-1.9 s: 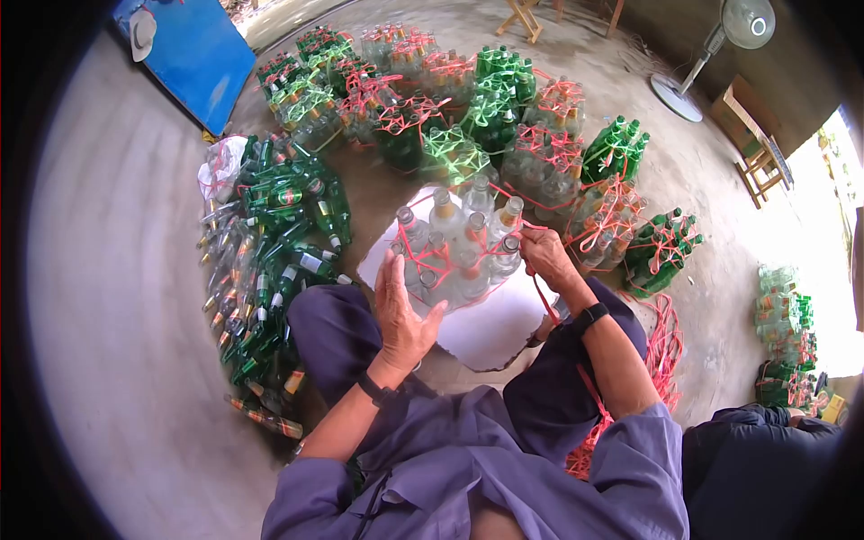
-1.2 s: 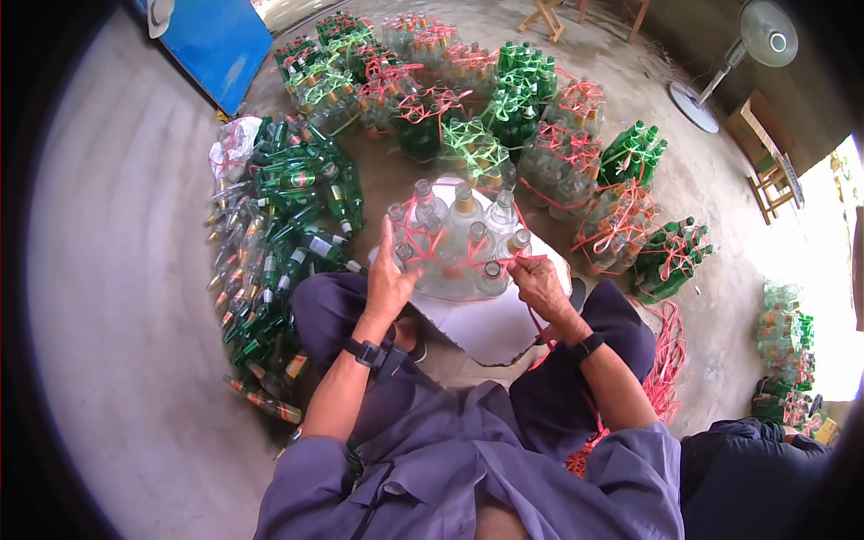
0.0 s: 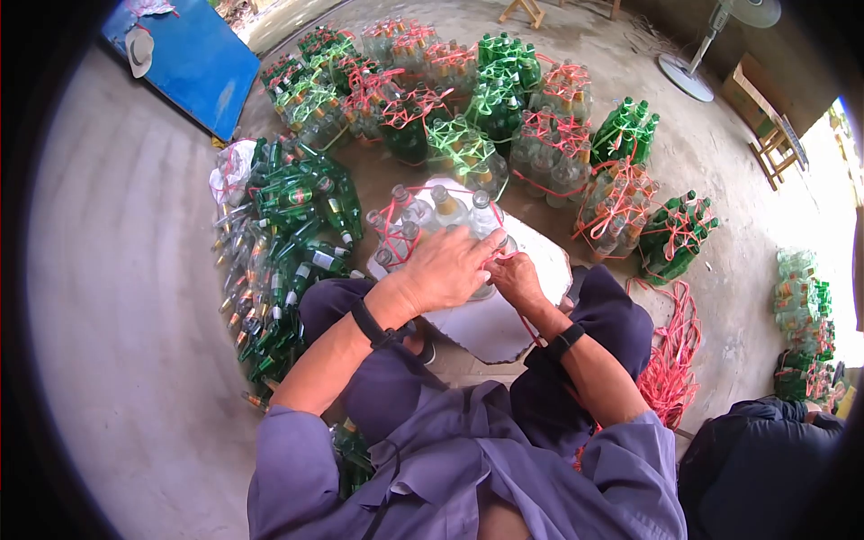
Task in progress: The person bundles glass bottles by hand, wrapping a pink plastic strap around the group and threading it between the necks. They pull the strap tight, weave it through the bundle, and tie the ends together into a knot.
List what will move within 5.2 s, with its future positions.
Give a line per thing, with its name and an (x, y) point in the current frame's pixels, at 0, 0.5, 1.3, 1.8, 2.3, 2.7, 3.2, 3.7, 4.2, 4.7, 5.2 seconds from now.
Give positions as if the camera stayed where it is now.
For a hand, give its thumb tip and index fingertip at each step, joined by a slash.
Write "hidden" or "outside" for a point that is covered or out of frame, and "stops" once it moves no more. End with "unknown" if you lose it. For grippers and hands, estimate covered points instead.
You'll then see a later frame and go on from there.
pink plastic strap: (491, 262) (480, 262) (487, 268) (504, 275) (517, 273) (524, 269) (521, 261) (501, 212) (500, 223) stops
left hand: (483, 276)/(500, 230) (431, 246)/(449, 227) (442, 226)/(453, 221) (478, 281)/(482, 244) (479, 280)/(484, 236) (476, 277)/(486, 233) (477, 272)/(486, 232) (474, 274)/(484, 234) (493, 256)/(487, 240) (488, 242)/(489, 231) (456, 249)/(458, 243)
right hand: (483, 267)/(485, 270) (489, 267)/(496, 282) (507, 281)/(515, 296) (508, 281)/(517, 299) (526, 280)/(540, 295) (533, 278)/(551, 291) (531, 270)/(549, 279) (509, 209)/(526, 214) (500, 223)/(505, 226) (496, 227)/(504, 233) (512, 223)/(518, 231)

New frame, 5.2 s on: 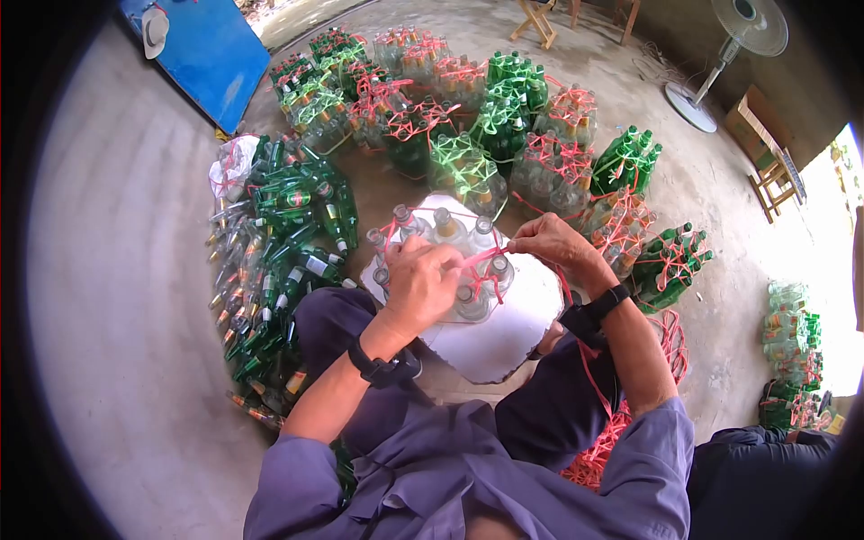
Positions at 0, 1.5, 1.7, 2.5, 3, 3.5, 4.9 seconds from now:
bundle of clear glass bottles: (441, 265) (434, 262) (434, 265) (424, 276) (430, 269) stops
pink plastic strap: (495, 251) (515, 262) (513, 277) (470, 326) (468, 326) (467, 315) (479, 315)
left hand: (454, 272)/(457, 266) (475, 298)/(471, 263) (461, 305)/(464, 268) (414, 317)/(378, 258) (417, 302)/(388, 247) (393, 303)/(378, 247) (438, 314)/(425, 272)
right hand: (511, 249)/(515, 257) (520, 262)/(528, 269) (520, 278)/(531, 285) (478, 332)/(493, 344) (477, 333)/(490, 343) (470, 320)/(478, 328) (486, 322)/(492, 331)

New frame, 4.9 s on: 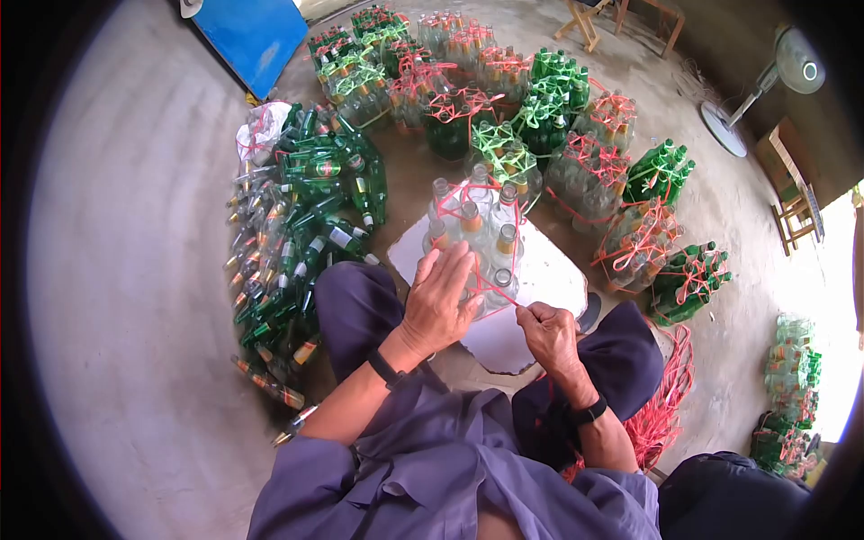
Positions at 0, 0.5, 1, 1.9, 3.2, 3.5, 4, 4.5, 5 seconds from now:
pink plastic strap: (514, 302) (518, 306) (503, 263) (518, 259) (507, 264) (498, 260) (504, 256) (519, 267) (529, 269)
left hand: (476, 296)/(470, 252) (476, 296)/(473, 252) (473, 293)/(471, 251) (477, 298)/(482, 252) (477, 267)/(485, 254) (457, 266)/(461, 254) (447, 240)/(449, 238) (447, 246)/(455, 242) (515, 288)/(518, 260)
right hand: (521, 310)/(524, 320) (522, 314)/(532, 328) (516, 272)/(521, 268) (521, 258)/(520, 259) (513, 266)/(518, 278) (512, 261)/(513, 269) (511, 257)/(514, 265) (529, 264)/(539, 282) (531, 274)/(542, 285)

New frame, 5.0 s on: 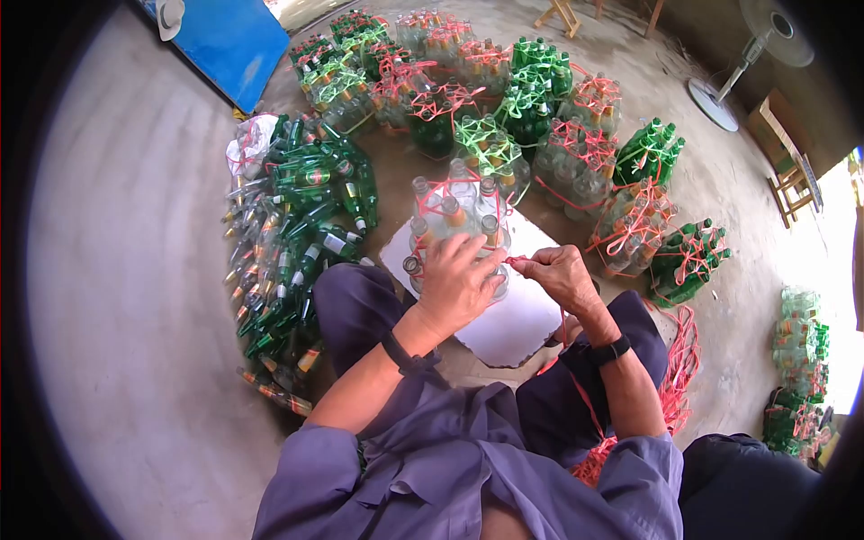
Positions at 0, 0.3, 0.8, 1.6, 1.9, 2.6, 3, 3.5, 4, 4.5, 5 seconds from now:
bundle of clear glass bottles: (459, 239) (460, 234) (455, 230) (435, 231) (434, 229) (437, 225) (453, 237) stops
pink plastic strap: (514, 261) (517, 254) (525, 236) (485, 205) (465, 201) (505, 214) (492, 212) (490, 212) (498, 213) (488, 209) (505, 223)
left hand: (500, 281)/(501, 253) (498, 278)/(499, 255) (495, 278)/(496, 257) (486, 276)/(487, 258) (486, 274)/(489, 257) (482, 276)/(484, 256) (483, 231)/(483, 218) (484, 221)/(475, 222) (460, 220)/(466, 214) (433, 193)/(439, 192) (432, 208)/(444, 195)
right hand: (517, 266)/(530, 276) (518, 257)/(535, 266) (532, 238)/(554, 248) (506, 220)/(499, 210) (474, 204)/(476, 200) (507, 212)/(512, 219) (494, 220)/(498, 226) (492, 221)/(506, 226) (513, 217)/(517, 229) (494, 216)/(500, 227) (513, 224)/(526, 238)

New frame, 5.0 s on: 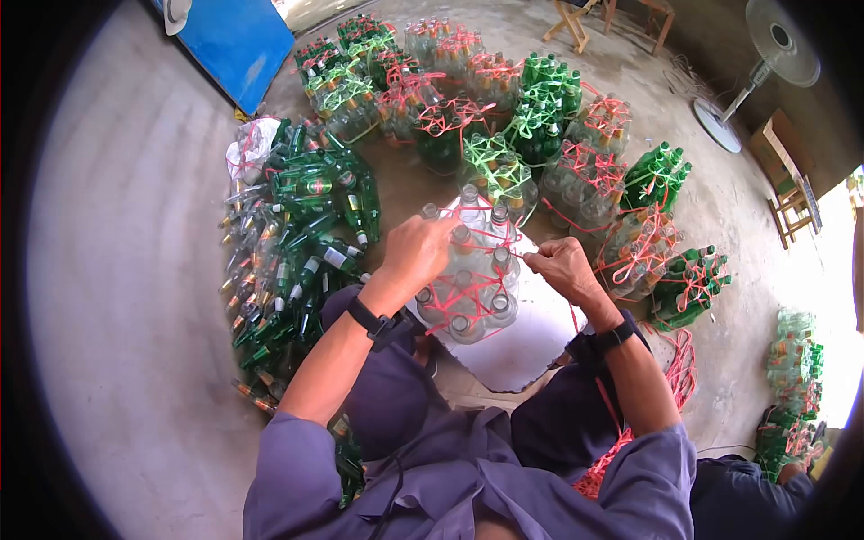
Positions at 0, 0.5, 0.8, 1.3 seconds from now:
left hand: (446, 238)/(459, 224) (513, 282)/(509, 243) (507, 269)/(510, 246) (506, 277)/(509, 247)
right hand: (527, 257)/(539, 271) (523, 263)/(543, 284) (531, 262)/(550, 280) (538, 267)/(555, 284)

